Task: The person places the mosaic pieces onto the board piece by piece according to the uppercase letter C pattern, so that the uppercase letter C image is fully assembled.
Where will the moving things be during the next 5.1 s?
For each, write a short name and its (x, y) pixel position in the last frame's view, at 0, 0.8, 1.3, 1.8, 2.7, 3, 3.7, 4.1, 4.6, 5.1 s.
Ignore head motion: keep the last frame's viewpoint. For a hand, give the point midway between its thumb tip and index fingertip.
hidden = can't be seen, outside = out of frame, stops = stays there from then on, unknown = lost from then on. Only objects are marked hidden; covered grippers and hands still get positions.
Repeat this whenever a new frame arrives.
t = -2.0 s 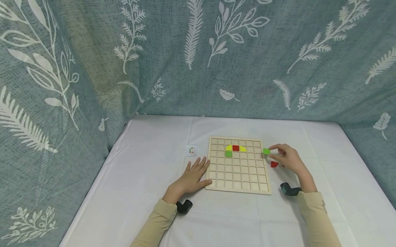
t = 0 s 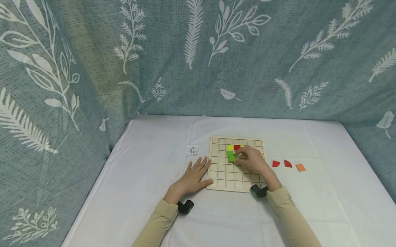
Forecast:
right hand: (225, 158) (223, 160) (222, 160) (223, 160) (238, 159) (245, 159) (261, 160) (263, 161) stops

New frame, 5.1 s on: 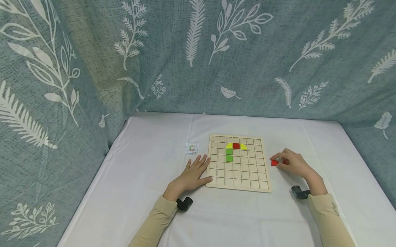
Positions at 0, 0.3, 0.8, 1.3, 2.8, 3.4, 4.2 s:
red quarter-circle tile: (274, 163) (273, 162) (268, 159) (256, 159) (232, 160) (231, 161) (230, 165)
right hand: (264, 161) (263, 160) (258, 159) (247, 158) (223, 160) (225, 159) (222, 163)

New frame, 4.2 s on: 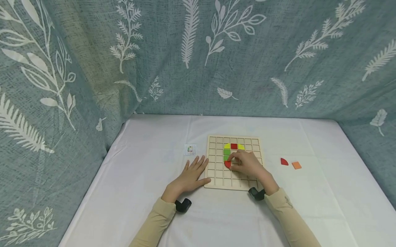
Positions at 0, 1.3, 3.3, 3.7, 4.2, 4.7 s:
orange square tile: (296, 165) (296, 165) (296, 165) (297, 166) (292, 164) (281, 160)
right hand: (220, 164) (227, 164) (285, 165) (286, 166) (282, 164) (271, 159)

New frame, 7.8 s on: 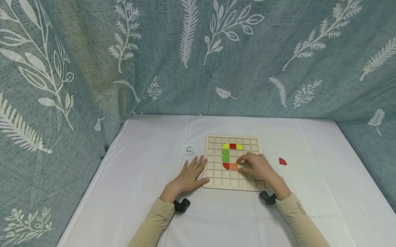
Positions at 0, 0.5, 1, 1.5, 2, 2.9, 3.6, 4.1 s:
red quarter-circle tile: (282, 161) (282, 161) (282, 161) (282, 161) (282, 161) (283, 161) (278, 161) (269, 162)
right hand: (229, 165) (237, 163) (248, 161) (261, 160) (269, 161) (273, 162) (267, 161) (257, 162)

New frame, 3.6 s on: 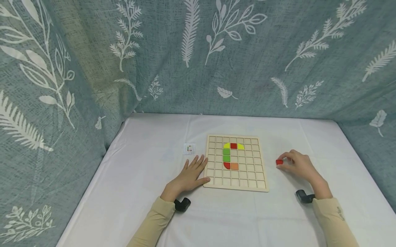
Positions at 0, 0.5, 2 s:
red quarter-circle tile: (279, 162) (270, 162) (245, 164)
right hand: (267, 162) (258, 162) (234, 165)

